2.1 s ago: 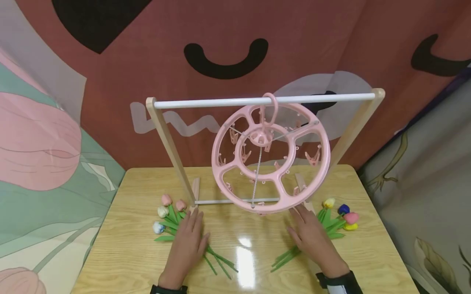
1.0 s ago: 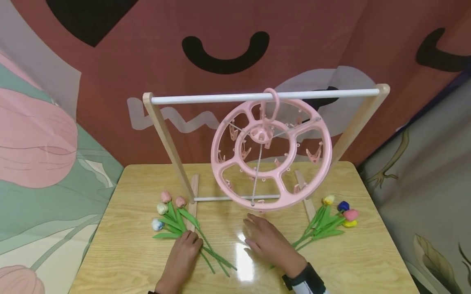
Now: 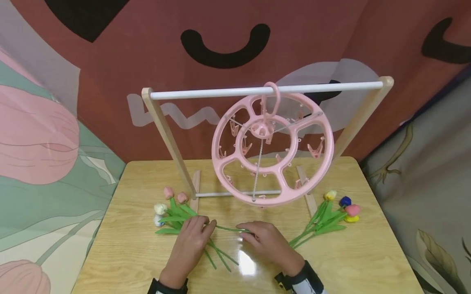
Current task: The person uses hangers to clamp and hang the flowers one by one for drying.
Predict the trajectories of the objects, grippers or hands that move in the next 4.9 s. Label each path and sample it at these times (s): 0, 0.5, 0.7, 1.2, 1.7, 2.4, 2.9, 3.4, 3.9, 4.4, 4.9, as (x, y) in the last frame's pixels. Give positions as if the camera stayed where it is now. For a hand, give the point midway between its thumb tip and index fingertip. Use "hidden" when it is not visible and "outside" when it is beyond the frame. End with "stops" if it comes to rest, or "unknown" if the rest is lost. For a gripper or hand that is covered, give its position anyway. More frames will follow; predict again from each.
white tulip: (180, 219) (213, 230) (223, 228) (226, 221) (224, 219) (224, 211) (229, 208) (234, 208) (235, 210) (232, 205) (243, 206)
left hand: (212, 228) (215, 223) (214, 220) (213, 214) (228, 215) (234, 211) (244, 211) (248, 208) (249, 209) (245, 205) (236, 207)
right hand: (239, 233) (238, 227) (234, 230) (246, 231) (250, 223) (260, 202) (249, 201) (247, 202) (246, 203) (249, 197) (252, 219)

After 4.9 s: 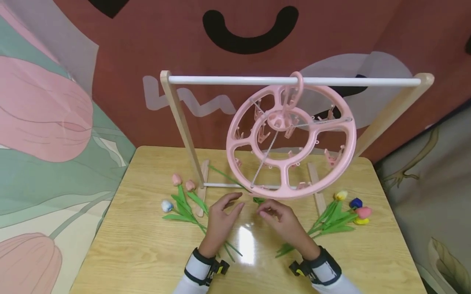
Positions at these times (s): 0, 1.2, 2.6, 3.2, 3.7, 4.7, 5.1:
blue and white tulip: (189, 218) (180, 217) (197, 214) (228, 221) (235, 218) (249, 221) (251, 222)
left hand: (244, 200) (201, 227) (214, 226) (226, 213) (222, 211) (258, 220) (263, 222)
right hand: (260, 213) (248, 217) (237, 233) (240, 220) (249, 225) (291, 220) (313, 190)

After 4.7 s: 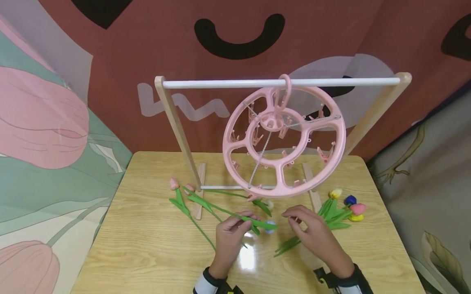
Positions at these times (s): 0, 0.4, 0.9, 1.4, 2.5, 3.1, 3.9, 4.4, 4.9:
blue and white tulip: (244, 218) (246, 219) (245, 216) (248, 211) (248, 202) (245, 202) (245, 202) (248, 200) (254, 198)
left hand: (254, 219) (259, 221) (257, 216) (258, 211) (261, 207) (253, 202) (255, 202) (251, 201) (224, 216)
right hand: (287, 218) (306, 188) (296, 190) (282, 198) (266, 199) (272, 205) (269, 200) (267, 196) (287, 211)

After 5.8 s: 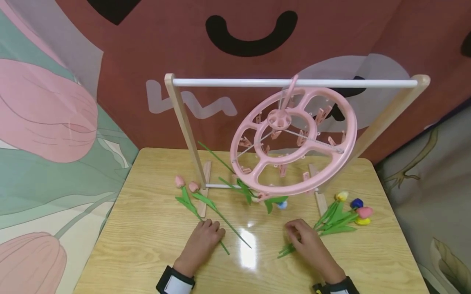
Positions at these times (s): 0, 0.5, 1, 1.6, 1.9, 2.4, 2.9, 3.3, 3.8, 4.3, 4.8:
pink tulip: (191, 207) (185, 216) (194, 220) (256, 220) (259, 230) (266, 220) (275, 215) (276, 214) (274, 213) (273, 208) (272, 209)
left hand: (220, 237) (221, 237) (232, 237) (260, 221) (261, 213) (240, 199) (273, 212) (284, 215) (285, 216) (283, 211) (281, 208)
right hand: (289, 229) (284, 235) (277, 235) (266, 238) (261, 238) (275, 236) (289, 230) (297, 223) (314, 182) (301, 187) (288, 195)

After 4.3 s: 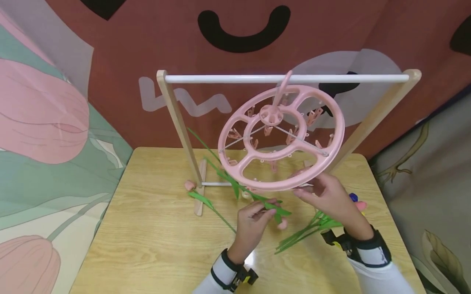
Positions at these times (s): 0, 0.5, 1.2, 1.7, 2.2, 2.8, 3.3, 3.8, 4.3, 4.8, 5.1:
pink tulip: (267, 205) (267, 206) (266, 205) (262, 200) (255, 197) (273, 196) stops
pink tulip: (207, 202) (207, 202) (207, 202) (207, 202) (207, 202) (207, 202) (205, 203) (213, 209) (260, 237) (263, 233) (273, 231)
left hand: (278, 208) (277, 205) (278, 204) (273, 200) (266, 199) (238, 217) (228, 223) (243, 225) (265, 230) (257, 221) (259, 218)
right hand: (296, 184) (283, 192) (281, 194) (290, 196) (298, 207) (303, 215) (292, 222) (282, 226) (266, 229) (269, 238) (278, 235)

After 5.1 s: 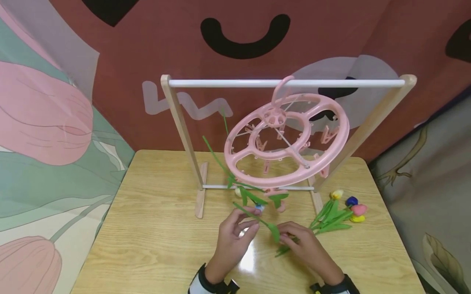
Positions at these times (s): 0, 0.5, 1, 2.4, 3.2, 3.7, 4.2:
pink round clip hanger: (284, 138) (284, 138) (284, 138) (273, 141) (273, 141) (274, 139) (281, 138)
pink tulip: (271, 227) (269, 223) (266, 223) (270, 204) (272, 204) (273, 203) (274, 195)
left hand: (259, 219) (278, 223) (277, 225) (283, 209) (283, 204) (281, 203) (279, 199)
right hand: (278, 237) (288, 231) (330, 190) (302, 187) (289, 196) (289, 196) (309, 195)

